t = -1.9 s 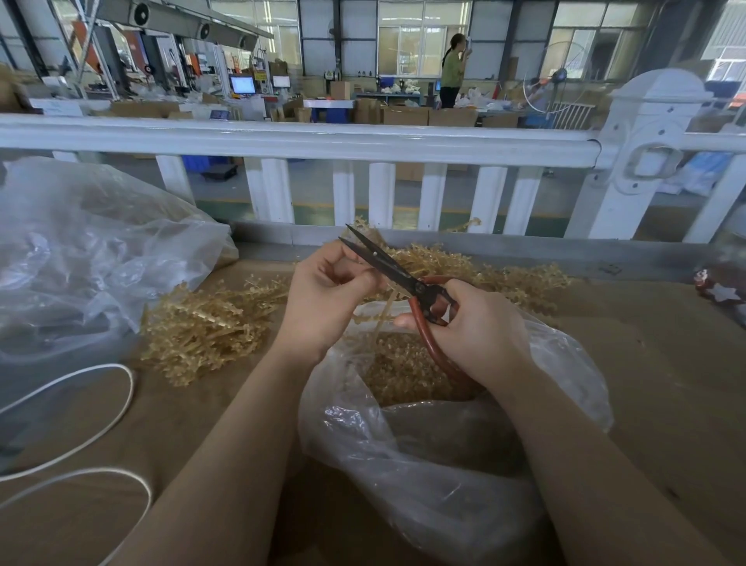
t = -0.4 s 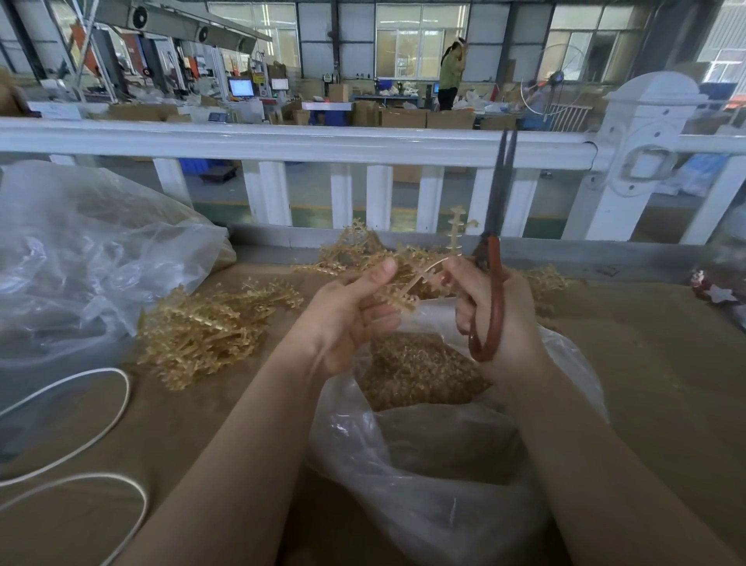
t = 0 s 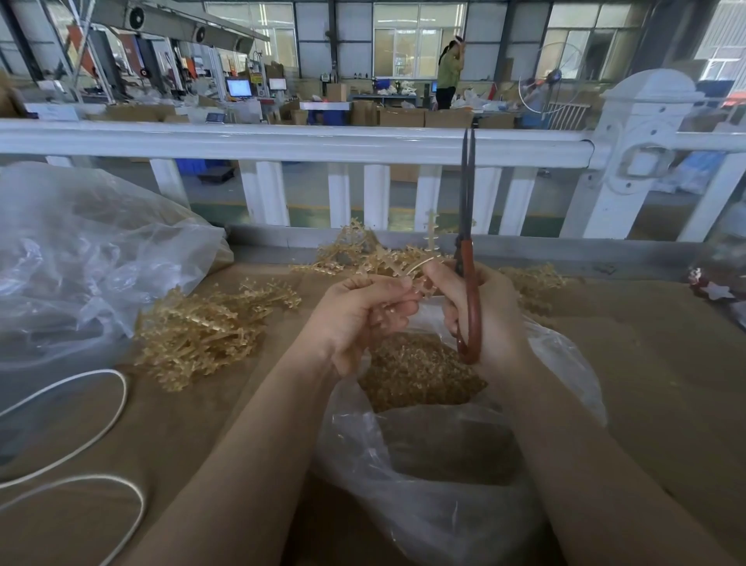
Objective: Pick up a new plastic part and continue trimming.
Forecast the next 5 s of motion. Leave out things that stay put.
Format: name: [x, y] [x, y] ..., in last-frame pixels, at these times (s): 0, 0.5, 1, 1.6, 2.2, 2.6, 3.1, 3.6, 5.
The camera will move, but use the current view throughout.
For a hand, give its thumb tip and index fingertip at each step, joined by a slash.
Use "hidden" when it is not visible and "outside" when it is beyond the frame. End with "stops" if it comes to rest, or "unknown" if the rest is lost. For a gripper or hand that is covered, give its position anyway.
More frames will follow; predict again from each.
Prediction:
red-handled scissors: [464, 243] [447, 246] [433, 253] [411, 285] [409, 290] stops
gold plastic sprig: [417, 264] [407, 258] [399, 268] [351, 242] [335, 246] [335, 243] [337, 245] [341, 245] [349, 250]
left hand: [414, 289]/[416, 291] [394, 272]/[400, 279] [407, 286]/[407, 290] [358, 262]/[357, 255] [365, 272]/[365, 255] [364, 271]/[361, 257] [371, 274]/[371, 267] [362, 275]/[365, 274] [360, 271]/[369, 269]
right hand: [428, 264]/[430, 280] [410, 280]/[419, 277] [401, 296]/[409, 280] [382, 317]/[411, 302] [380, 325]/[412, 295] [381, 324]/[418, 304] [383, 320]/[420, 301] [388, 323]/[427, 311] [390, 320]/[427, 309]

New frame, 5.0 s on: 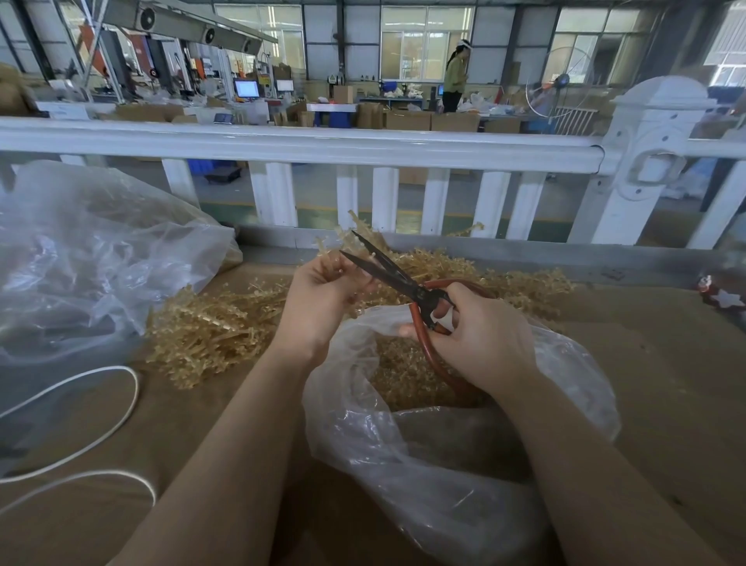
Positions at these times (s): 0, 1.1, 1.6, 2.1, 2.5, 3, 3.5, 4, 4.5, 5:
red-handled scissors: [421, 294] [421, 294] [426, 287] [432, 278] [425, 288] [423, 292] [423, 293] [424, 291] [424, 294] [421, 296]
gold plastic sprig: [359, 252] [370, 252] [395, 269] [410, 274] [393, 277] [388, 289] stops
left hand: [370, 273]/[379, 271] [373, 271]/[375, 277] [400, 296]/[404, 301] [409, 289]/[403, 286] [384, 279]/[388, 282] [378, 289]/[385, 289] [382, 281]/[384, 282] [385, 286]/[386, 289] [386, 285]/[389, 290] [375, 277]/[384, 276]
right hand: [399, 322]/[434, 312] [401, 322]/[442, 319] [400, 311]/[418, 317] [416, 302]/[422, 313] [400, 311]/[430, 298] [400, 314]/[440, 303] [402, 316]/[439, 305] [400, 313]/[435, 300] [400, 317]/[436, 309] [393, 322]/[430, 309]

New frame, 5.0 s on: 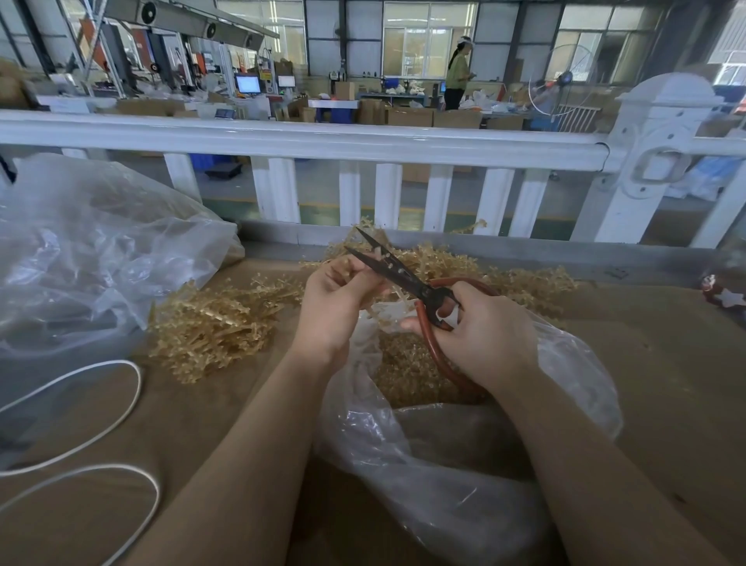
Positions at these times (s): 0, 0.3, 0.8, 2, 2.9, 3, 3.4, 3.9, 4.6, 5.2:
red-handled scissors: [425, 292] [425, 291] [428, 285] [428, 285] [467, 257] [470, 255] [462, 259] [430, 283] [425, 289] [426, 288]
gold plastic sprig: [390, 285] [391, 287] [398, 286] [402, 283] [413, 268] [413, 272] [404, 256] [374, 241] stops
left hand: [380, 272]/[389, 271] [379, 276]/[386, 275] [394, 274]/[392, 263] [390, 272]/[397, 264] [419, 288]/[416, 294] [423, 297]/[425, 305] [393, 275]/[391, 274] [385, 273]/[373, 248] [384, 272]/[374, 249] [382, 279]/[383, 266]
right hand: [398, 317]/[435, 305] [401, 313]/[437, 301] [405, 306]/[444, 301] [407, 309]/[440, 302] [443, 277]/[440, 294] [447, 274]/[445, 290] [433, 273]/[438, 297] [403, 305]/[428, 293] [405, 313]/[438, 299] [405, 311]/[438, 294]

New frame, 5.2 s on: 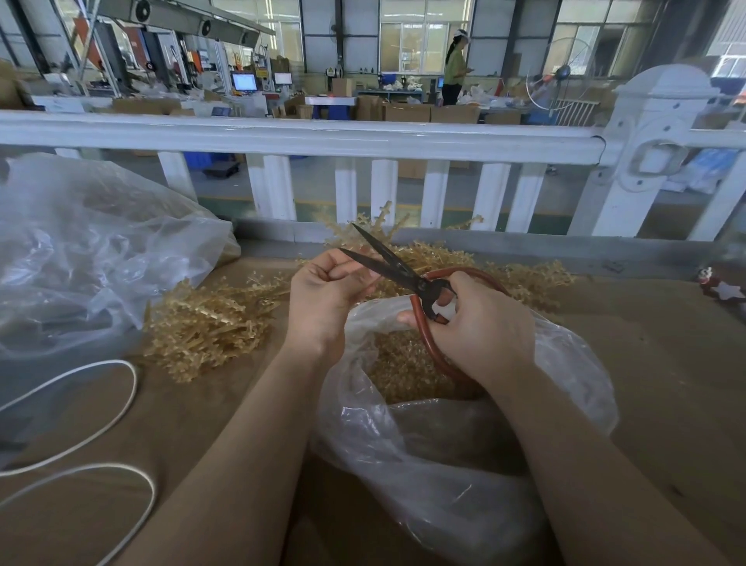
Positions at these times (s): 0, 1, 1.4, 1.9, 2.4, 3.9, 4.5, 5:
red-handled scissors: [421, 285] [420, 286] [421, 285] [420, 279] [431, 265] [423, 287] stops
gold plastic sprig: [364, 238] [370, 245] [374, 247] [385, 252] [400, 263] [386, 252] [388, 249] [389, 246]
left hand: [376, 276]/[376, 263] [383, 284]/[382, 269] [389, 282]/[390, 268] [391, 282]/[380, 268] [411, 302]/[403, 285] [374, 270]/[383, 277] [377, 267]/[384, 272] [380, 262]/[383, 269]
right hand: [398, 308]/[433, 291] [398, 308]/[434, 291] [402, 306]/[433, 290] [396, 301]/[419, 307] [408, 293]/[414, 300] [397, 308]/[435, 297] [396, 310]/[432, 300] [398, 309]/[428, 300]

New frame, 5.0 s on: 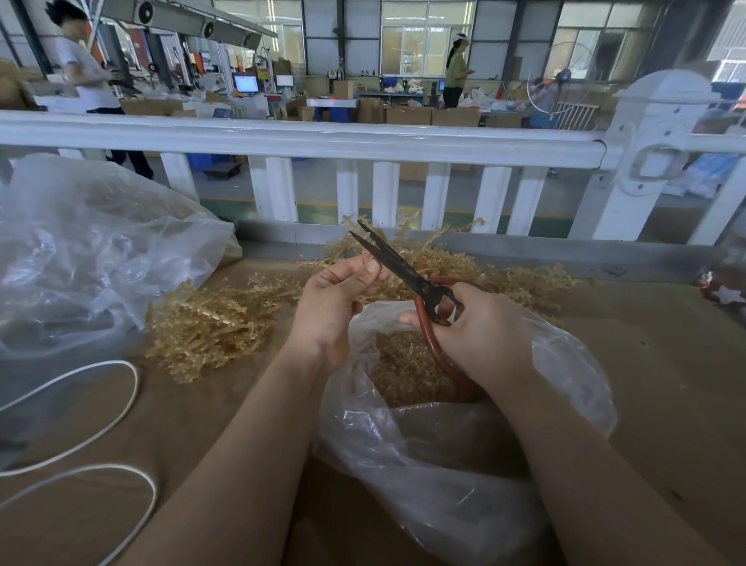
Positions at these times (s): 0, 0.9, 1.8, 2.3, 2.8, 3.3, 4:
red-handled scissors: [425, 288] [438, 265] [425, 291] stops
gold plastic sprig: [392, 247] [407, 276] [392, 290] stops
left hand: [383, 263]/[386, 271] [411, 298]/[411, 294] [379, 281]/[380, 289] [384, 282]/[385, 289] [384, 285]/[390, 287] [372, 277]/[386, 272] [374, 281]/[389, 276]
right hand: [401, 310]/[430, 302] [413, 294]/[423, 304] [398, 314]/[433, 296] [402, 314]/[440, 302] [406, 307]/[436, 294] stops

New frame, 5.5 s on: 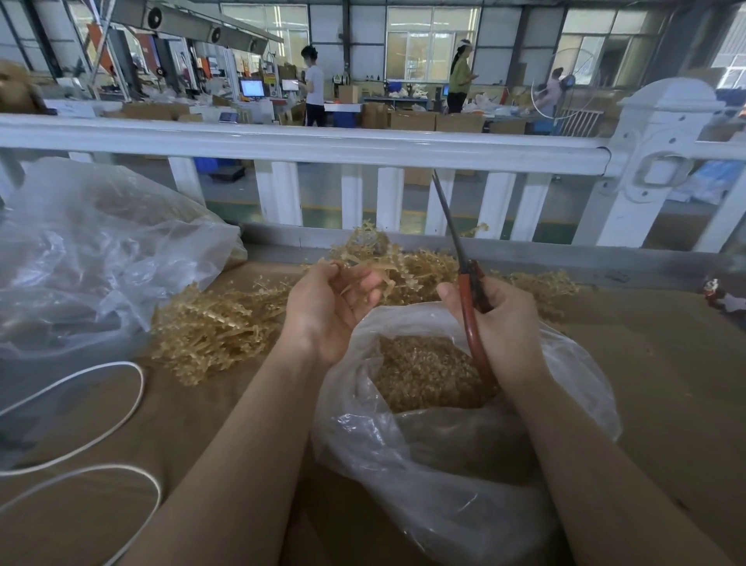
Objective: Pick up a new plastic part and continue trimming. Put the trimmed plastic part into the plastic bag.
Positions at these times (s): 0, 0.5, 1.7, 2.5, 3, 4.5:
red-handled scissors: [466, 268] [463, 260] [492, 255] [435, 285] [436, 286] [461, 261]
gold plastic sprig: [389, 274] [433, 279] [246, 294] [253, 306] stops
left hand: [337, 269]/[353, 265] [395, 276]/[396, 276] [235, 299]/[218, 282] [384, 328]/[387, 311] [370, 309]/[380, 302] [415, 292]/[434, 302]
right hand: [440, 285]/[448, 302] [432, 284]/[440, 310] [465, 269]/[454, 289] [417, 301]/[436, 321] [423, 300]/[437, 319] [424, 292]/[431, 288]

